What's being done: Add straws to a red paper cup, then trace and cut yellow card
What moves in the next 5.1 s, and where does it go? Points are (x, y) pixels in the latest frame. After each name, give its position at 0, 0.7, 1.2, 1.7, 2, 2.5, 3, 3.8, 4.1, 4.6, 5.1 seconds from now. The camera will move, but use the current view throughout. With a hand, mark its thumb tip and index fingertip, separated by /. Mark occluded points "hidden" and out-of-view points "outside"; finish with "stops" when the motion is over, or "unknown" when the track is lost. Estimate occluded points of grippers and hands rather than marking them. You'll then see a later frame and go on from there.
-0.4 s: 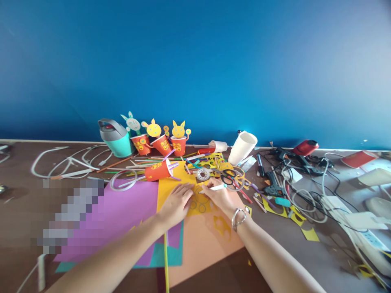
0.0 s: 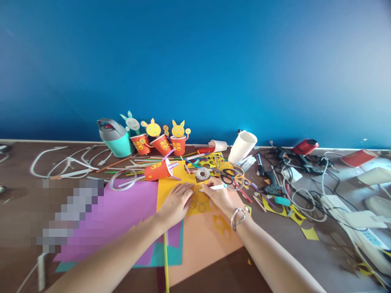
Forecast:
right hand: (202, 184)/(209, 189) (205, 186)/(210, 190) (206, 188)/(210, 190) (205, 188)/(209, 190) (204, 188)/(208, 190) (209, 179)/(215, 186) (210, 183)/(215, 188) (208, 184)/(213, 190) stops

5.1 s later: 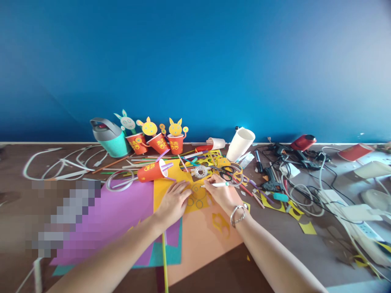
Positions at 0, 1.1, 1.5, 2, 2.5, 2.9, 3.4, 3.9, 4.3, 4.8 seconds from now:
right hand: (205, 181)/(211, 187) (209, 185)/(212, 188) (207, 184)/(211, 188) (208, 178)/(213, 185) (206, 187)/(211, 192) (204, 187)/(210, 192) (204, 188)/(210, 191) stops

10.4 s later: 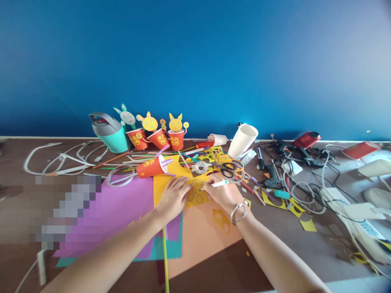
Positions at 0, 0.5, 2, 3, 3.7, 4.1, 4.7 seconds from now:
right hand: (205, 185)/(211, 188) (207, 179)/(213, 184) (203, 183)/(210, 187) (202, 184)/(208, 187) (203, 184)/(210, 187) (210, 174)/(214, 182) (202, 179)/(207, 184)

